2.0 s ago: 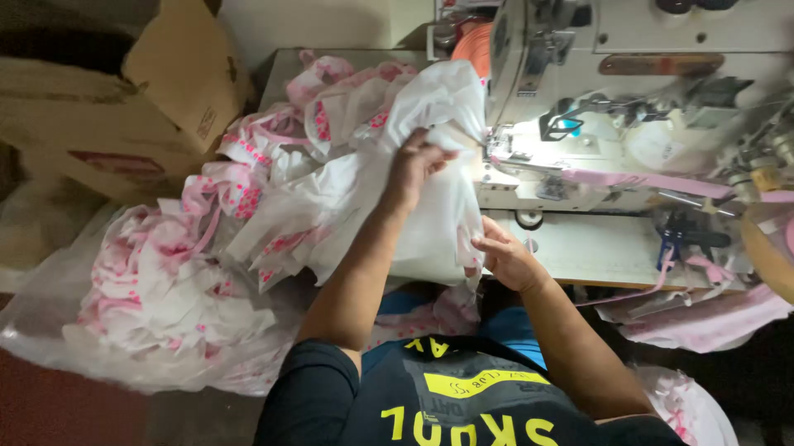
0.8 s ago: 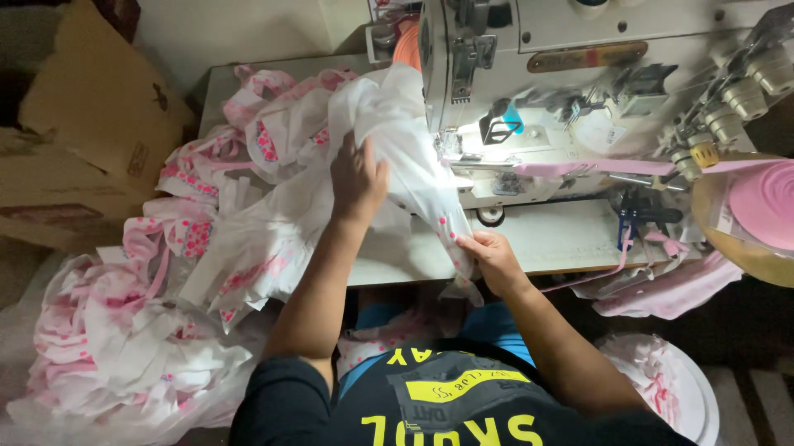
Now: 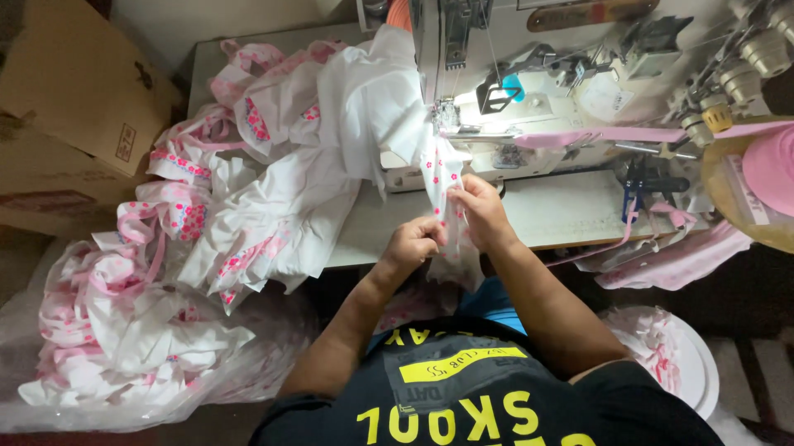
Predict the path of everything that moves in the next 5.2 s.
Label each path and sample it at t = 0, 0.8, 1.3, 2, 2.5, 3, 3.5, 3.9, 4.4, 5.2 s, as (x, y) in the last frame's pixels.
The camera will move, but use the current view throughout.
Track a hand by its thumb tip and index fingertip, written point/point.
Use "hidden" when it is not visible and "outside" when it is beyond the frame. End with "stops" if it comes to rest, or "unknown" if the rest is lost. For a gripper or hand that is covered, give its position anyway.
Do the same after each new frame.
white underwear piece with pink flowers: (422, 161) (434, 174) (409, 176) (384, 111) (381, 76) (396, 143) (448, 204) (307, 218) (361, 194) (417, 218)
left hand: (437, 251)/(446, 241) (433, 261)/(438, 248) (391, 187)/(394, 173) (414, 150)/(420, 134) (390, 85)/(404, 74) (437, 229)/(447, 227) (393, 264)/(386, 259) (409, 242)/(412, 236) (411, 172)/(402, 165) (435, 149)/(420, 130)
right hand: (447, 197)/(450, 199) (458, 183)/(458, 187) (463, 215)/(459, 223) (446, 198)/(453, 170) (445, 172)/(438, 154) (424, 203)/(419, 205) (558, 196)/(581, 212) (337, 186)/(326, 151) (399, 231)/(395, 230) (480, 203)/(477, 204)

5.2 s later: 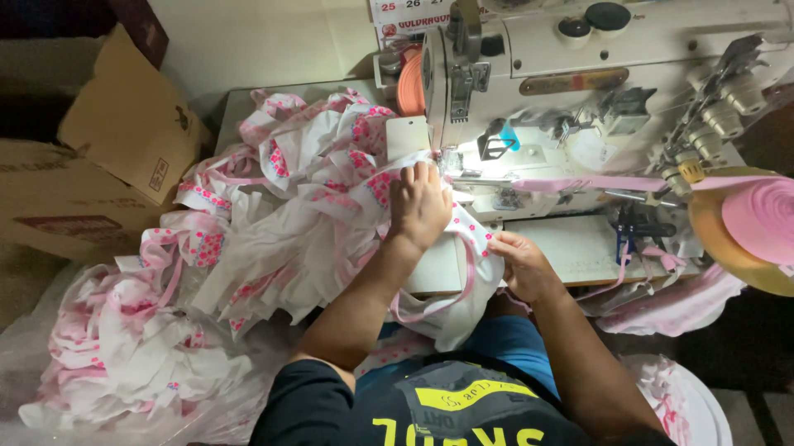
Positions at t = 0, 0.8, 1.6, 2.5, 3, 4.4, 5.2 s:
white underwear piece with pink flowers: (428, 254) (414, 224) (399, 205) (383, 177) (393, 186) (381, 124) (381, 124)
white underwear piece with pink flowers: (285, 254) (285, 254) (285, 254) (285, 254) (285, 254) (322, 312) (368, 267)
left hand: (446, 191)/(434, 174) (452, 246)/(446, 204) (442, 235)/(422, 203) (411, 179)/(414, 181) (398, 254)/(400, 254) (235, 288)/(228, 266) (333, 205)/(325, 186)
right hand: (487, 242)/(484, 243) (472, 250)/(474, 257) (457, 241)/(454, 239) (457, 205)/(449, 206) (480, 253)/(472, 239) (376, 251)/(364, 245) (406, 275)/(409, 257)

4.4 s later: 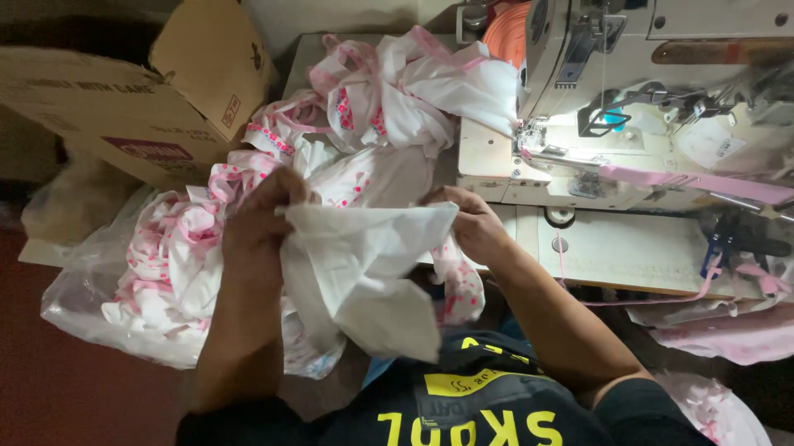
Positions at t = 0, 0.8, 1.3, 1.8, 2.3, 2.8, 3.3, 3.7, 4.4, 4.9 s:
white underwear piece with pink flowers: (372, 266) (417, 230) (471, 218) (490, 223) (480, 179) (485, 166) (502, 211) (489, 188) (480, 144) (465, 109)
left hand: (302, 227)/(296, 204) (392, 162)/(387, 141) (486, 177)/(504, 164) (517, 165)/(517, 137) (445, 171)/(437, 153) (484, 251)/(501, 241) (456, 245)/(474, 243) (454, 253)/(468, 240) (486, 114)/(502, 96) (489, 136)/(501, 120)
right hand: (436, 214)/(425, 206) (460, 244)/(464, 227) (517, 242)/(512, 247) (533, 240)/(526, 244) (521, 233)/(520, 242) (518, 227)/(518, 188) (649, 252)/(652, 253) (520, 217)/(515, 226) (514, 208)/(505, 211) (517, 195)/(515, 176)

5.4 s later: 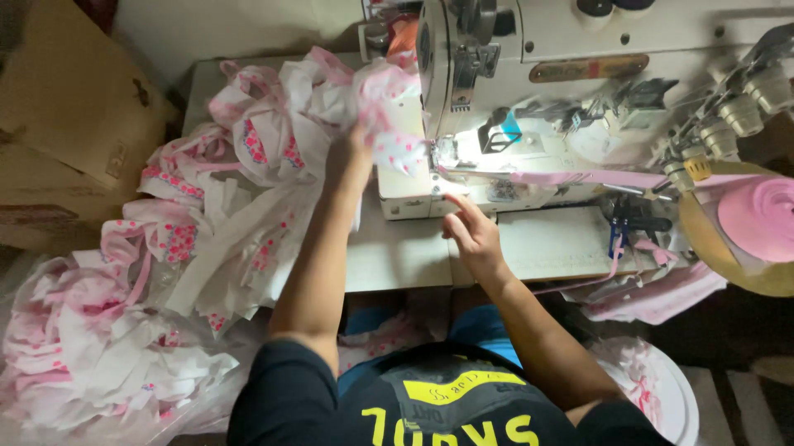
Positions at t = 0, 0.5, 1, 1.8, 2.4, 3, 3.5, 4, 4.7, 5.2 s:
white underwear piece with pink flowers: (378, 118) (424, 251) (324, 265) (387, 249) (411, 232) (407, 214) (395, 182) (388, 155) (342, 83) (348, 86)
white underwear piece with pink flowers: (261, 248) (261, 248) (261, 248) (261, 248) (261, 248) (261, 248) (261, 248) (261, 248) (261, 248) (273, 231)
left hand: (372, 136)/(373, 124) (394, 237)/(393, 221) (381, 265)/(385, 251) (415, 209)/(422, 192) (419, 192)/(421, 185) (400, 172)/(404, 147) (418, 210)/(412, 200) (377, 193)/(382, 184) (313, 127)/(317, 101) (310, 206)/(311, 211)
right hand: (452, 215)/(446, 193) (493, 268)/(488, 263) (349, 218)/(326, 196) (436, 252)/(429, 251) (471, 237)/(474, 238) (447, 255)/(450, 259) (449, 239)/(453, 215) (447, 202)/(437, 196) (446, 243)/(435, 223) (420, 248)/(407, 226)

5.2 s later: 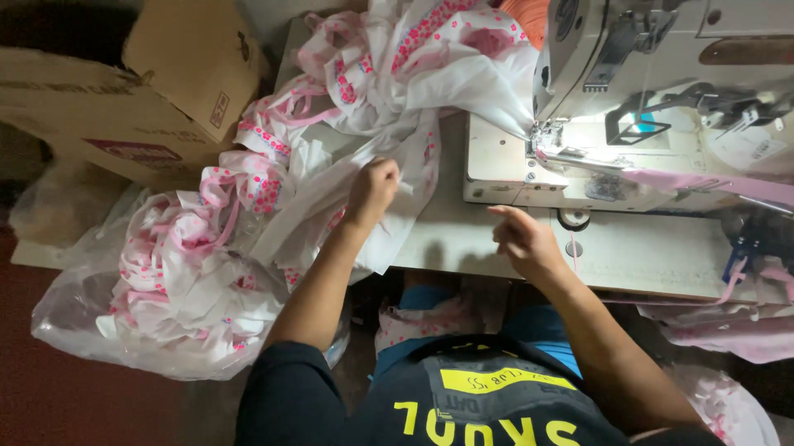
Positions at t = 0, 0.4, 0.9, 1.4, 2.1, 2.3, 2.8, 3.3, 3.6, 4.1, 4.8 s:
white underwear piece with pink flowers: (360, 198) (406, 285) (477, 218) (491, 225) (518, 239) (526, 227) (507, 176) (514, 167) (514, 185) (520, 214) (505, 194)
left hand: (392, 177)/(393, 182) (387, 386)/(384, 370) (506, 102)/(510, 94) (497, 174)/(510, 164) (533, 191)/(535, 161) (527, 182)/(528, 161) (455, 152)/(445, 144) (485, 253)/(503, 252) (477, 264)/(488, 263) (481, 262)/(493, 261) (474, 194)/(490, 190)
right hand: (501, 236)/(491, 211) (467, 171)/(448, 165) (527, 255)/(515, 240) (518, 248)/(516, 232) (547, 259)/(540, 267) (537, 249)/(532, 258) (529, 246)/(526, 253) (512, 217)/(513, 210) (602, 279)/(595, 280) (644, 280)/(623, 281) (532, 230)/(526, 239)

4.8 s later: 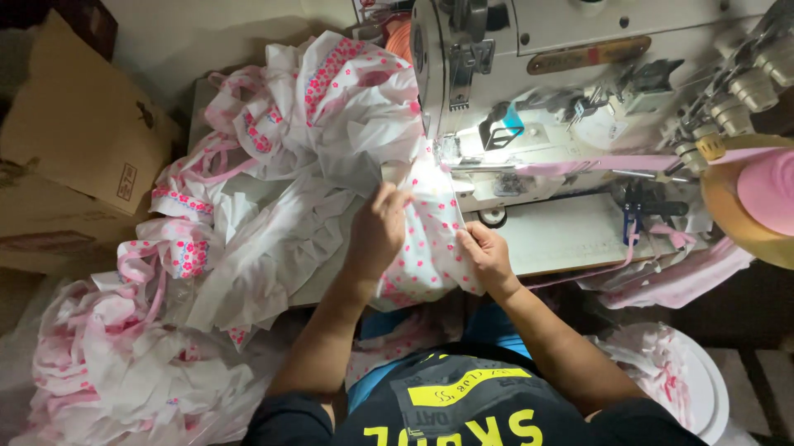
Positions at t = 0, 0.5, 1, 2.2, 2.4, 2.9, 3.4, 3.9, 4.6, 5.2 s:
white underwear piece with pink flowers: (416, 204) (392, 159) (384, 147) (451, 238) (402, 244) (380, 224) (402, 233) (418, 220) (407, 212) (410, 201)
left hand: (396, 209)/(410, 203) (415, 155)/(414, 144) (417, 145)/(420, 135) (441, 326)/(435, 321) (424, 286)/(426, 300) (374, 229)/(392, 216) (412, 185)/(408, 159) (436, 174)/(428, 141) (440, 252)/(442, 242) (410, 165)/(409, 135)
right hand: (460, 231)/(456, 241) (446, 221)/(442, 219) (447, 200)/(441, 189) (526, 244)/(555, 260) (398, 275)/(380, 247) (421, 259)/(419, 244) (444, 249)/(442, 247) (475, 215)/(474, 215) (469, 233)/(473, 238) (457, 248)/(458, 255)

